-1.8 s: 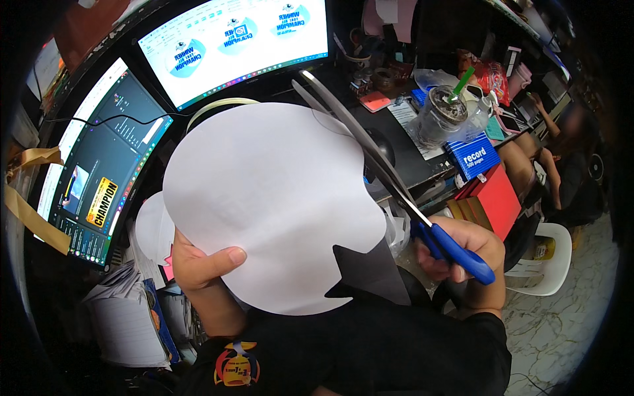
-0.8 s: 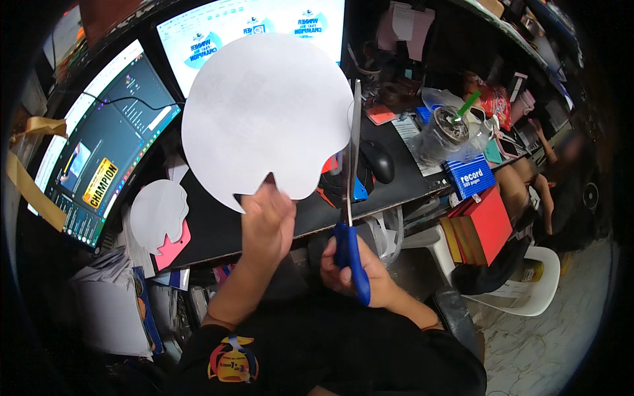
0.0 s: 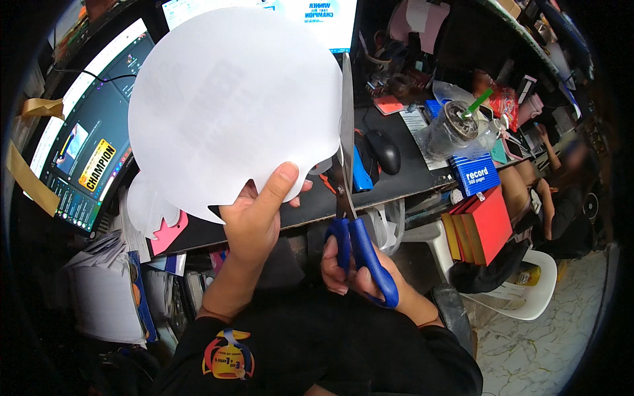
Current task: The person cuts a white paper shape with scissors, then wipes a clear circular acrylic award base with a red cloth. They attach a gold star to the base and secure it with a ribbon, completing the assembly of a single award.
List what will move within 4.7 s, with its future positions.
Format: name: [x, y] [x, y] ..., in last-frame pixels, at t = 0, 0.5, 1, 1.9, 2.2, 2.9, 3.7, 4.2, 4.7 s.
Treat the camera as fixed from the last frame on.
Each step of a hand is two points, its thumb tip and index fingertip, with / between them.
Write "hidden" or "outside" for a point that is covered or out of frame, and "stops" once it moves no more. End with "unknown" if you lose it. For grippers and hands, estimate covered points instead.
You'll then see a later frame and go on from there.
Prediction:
round paper decal, white back with blue printed front: [235, 109] [230, 106] [236, 109] [238, 115] [241, 115] [274, 104] [275, 115] [290, 143] [288, 149]
large blue-handled scissors: [346, 196] [344, 196] [349, 195] [350, 191] [349, 192] [382, 185] [386, 188] [396, 202] [404, 191]
left hand: [287, 169]/[265, 140] [275, 167]/[257, 143] [287, 171]/[271, 146] [301, 182]/[277, 145] [300, 189]/[273, 151] [220, 172]/[193, 133] [237, 192]/[201, 147] [259, 232]/[239, 170] [275, 245]/[246, 179]
right hand: [351, 277]/[325, 253] [361, 280]/[333, 254] [367, 281]/[330, 251] [371, 284]/[328, 253] [368, 288]/[324, 254] [394, 287]/[350, 246] [390, 282]/[345, 246] [382, 283]/[332, 219] [371, 278]/[324, 205]

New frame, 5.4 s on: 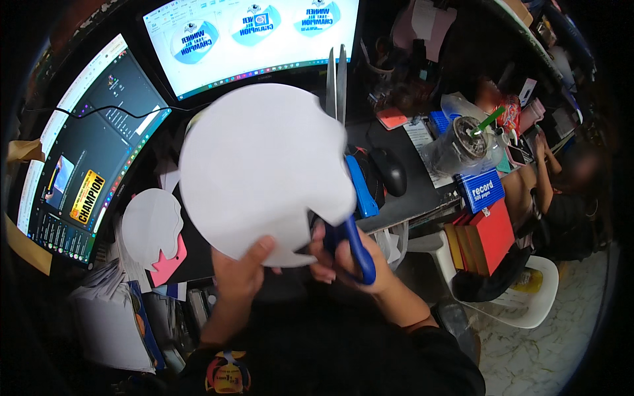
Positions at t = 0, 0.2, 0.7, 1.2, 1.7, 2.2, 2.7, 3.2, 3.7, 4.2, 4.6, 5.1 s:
round paper decal, white back with blue printed front: [263, 173] [175, 160] [206, 176] [202, 162] [259, 198] [408, 240] [419, 218] [283, 239] [193, 220] [196, 235] stops
large blue-handled scissors: [347, 213] [331, 206] [253, 234] [253, 234] [253, 234] [253, 234] [215, 250] [222, 302] stops
white paper offcut strip: hidden [353, 201] [353, 201] [442, 241] hidden hidden hidden hidden hidden hidden hidden hidden
blue utility knife: [361, 187] [361, 187] [361, 187] [361, 187] [361, 187] [361, 187] [361, 187] [361, 187] [361, 187] [361, 187] [351, 169] [410, 173]
left hand: [260, 235]/[236, 200] [178, 215]/[177, 196] [197, 211]/[186, 188] [202, 216]/[190, 188] [224, 221]/[222, 203] [376, 279]/[396, 262] [273, 277]/[273, 254] [249, 229]/[239, 190] [156, 224]/[136, 203] [264, 219]/[264, 198] [339, 185]/[321, 154] [350, 176]/[325, 149]
right hand: [339, 250]/[315, 229] [322, 259]/[317, 238] [300, 246]/[302, 240] [432, 249]/[430, 244] [385, 236]/[383, 229] [398, 265]/[408, 230] [451, 227]/[452, 216] [333, 206]/[325, 202] [552, 77]/[553, 61] [442, 122]/[436, 104] [353, 184]/[361, 161] [417, 178]/[414, 166]

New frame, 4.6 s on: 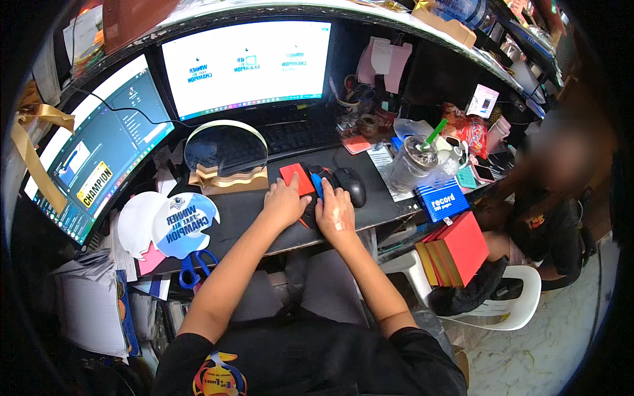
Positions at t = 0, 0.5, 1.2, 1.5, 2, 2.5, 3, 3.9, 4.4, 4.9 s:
clear round acrylic award with gold base: [227, 157] [227, 157] [227, 157] [227, 157] [227, 157] [238, 154] [282, 172] [278, 169] [272, 161] [277, 169]
red and black cloth: [309, 206] [309, 206] [309, 206] [320, 193] [325, 187] [318, 187] [329, 174] [314, 128] [267, 139] [316, 155]
red rectangular squeegee card: [297, 178] [300, 175] [305, 152] [314, 139] [319, 142] stops
blue utility knife: [318, 186] [370, 189] [366, 174] [370, 188] stops
left hand: [308, 200]/[294, 174] [319, 194]/[298, 171] [303, 159]/[296, 146] [311, 146]/[311, 135] [296, 128]/[296, 107] [222, 145]/[216, 138] [281, 170]/[268, 165] [264, 138]/[279, 136] [235, 133]/[269, 134] [259, 135]/[282, 143]
right hand: [321, 199]/[326, 179] [376, 192]/[375, 183] [358, 191]/[365, 179] [295, 210]/[306, 187] [334, 184]/[332, 181] [318, 205]/[330, 189] [337, 165]/[336, 164] [311, 143]/[312, 132] [273, 177]/[262, 149] [315, 152]/[328, 150]

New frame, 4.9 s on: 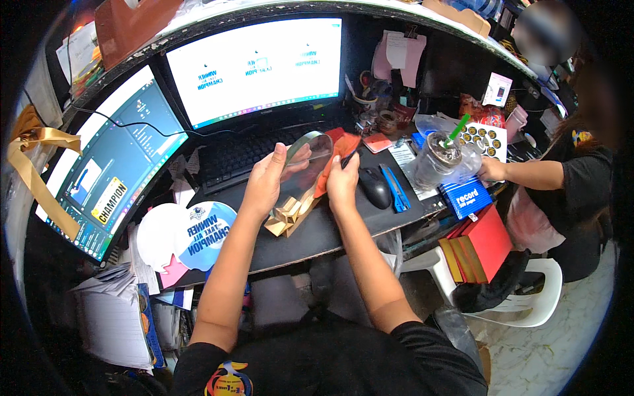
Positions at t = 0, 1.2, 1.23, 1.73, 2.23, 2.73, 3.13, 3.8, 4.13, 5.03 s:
clear round acrylic award with gold base: [300, 176] [301, 178] [301, 177] [302, 176] [301, 177] [293, 179] [291, 188] [306, 165] [294, 176] [311, 159]
red and black cloth: [337, 156] [328, 181] [327, 181] [302, 202] [304, 210] [331, 134] [307, 127] [277, 185] [331, 124] [287, 175]
left hand: [278, 141]/[302, 147] [281, 144]/[301, 144] [281, 143]/[301, 145] [282, 142]/[302, 144] [282, 141]/[303, 144] [280, 144]/[298, 146] [273, 143]/[300, 146] [252, 144]/[298, 143] [274, 156]/[293, 150] [277, 159]/[296, 148]
right hand: [336, 154]/[349, 151] [318, 189]/[323, 180] [317, 190]/[322, 181] [298, 212]/[301, 203] [306, 212]/[307, 202] [318, 153]/[323, 142] [311, 158]/[305, 142] [268, 210]/[267, 189] [316, 148]/[319, 130] [293, 191]/[290, 166]

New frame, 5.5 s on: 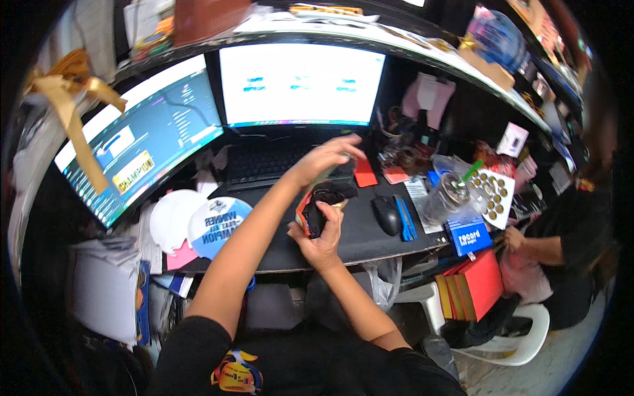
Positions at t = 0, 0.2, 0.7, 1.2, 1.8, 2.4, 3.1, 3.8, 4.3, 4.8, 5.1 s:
clear round acrylic award with gold base: [329, 183] [324, 185] [324, 204] [332, 206] [336, 204] [348, 201] [345, 202] [330, 205] [323, 195] [334, 189] [323, 194]
red and black cloth: [317, 208] [325, 216] [373, 176] [372, 167] [382, 144] [368, 202] [356, 209] [341, 229] [331, 201] [330, 165] [339, 153]
left hand: [342, 155]/[354, 152] [340, 149]/[347, 159] [338, 174]/[332, 165] [351, 158]/[358, 161] [356, 158]/[364, 159] [354, 158]/[361, 154] [349, 156]/[355, 152] [339, 161]/[344, 152] [323, 161]/[333, 152] [317, 160]/[324, 151] [317, 160]/[328, 155]
right hand: [298, 222]/[320, 203] [305, 236]/[328, 210] [364, 191]/[373, 186] [365, 171]/[375, 165] [374, 151]/[381, 146] [358, 193]/[364, 184] [345, 202]/[362, 193] [334, 210]/[342, 206] [329, 197]/[332, 192] [327, 173]/[325, 169] [347, 149]/[341, 157]

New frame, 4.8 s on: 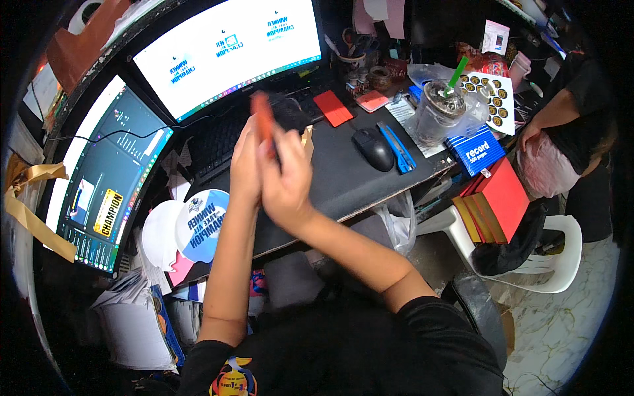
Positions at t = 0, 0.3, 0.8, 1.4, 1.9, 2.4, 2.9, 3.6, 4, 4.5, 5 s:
clear round acrylic award with gold base: [292, 144] [283, 153] [278, 172] [277, 156] [281, 154] [281, 159] [280, 157] [287, 152] [276, 158] [287, 142] [276, 146]
red and black cloth: [275, 119] [295, 99] [271, 114] [308, 97] [315, 89] [314, 98] [310, 89] [309, 84] [270, 107] [295, 147] [361, 172]
left hand: [257, 120]/[267, 105] [259, 119]/[276, 107] [220, 121]/[265, 113] [230, 119]/[267, 106] [251, 117]/[273, 109] [265, 119]/[280, 106] [265, 119]/[282, 107] [257, 115]/[284, 106] [230, 130]/[281, 111] [276, 114]/[283, 100] [330, 180]/[306, 149]
right hand: [274, 129]/[274, 126] [300, 92]/[299, 103] [268, 126]/[271, 108] [296, 114]/[312, 98] [303, 104]/[300, 97] [294, 125]/[294, 115] [296, 120]/[296, 105] [315, 100]/[305, 95] [284, 130]/[279, 111] [283, 172]/[287, 152] [377, 166]/[371, 146]

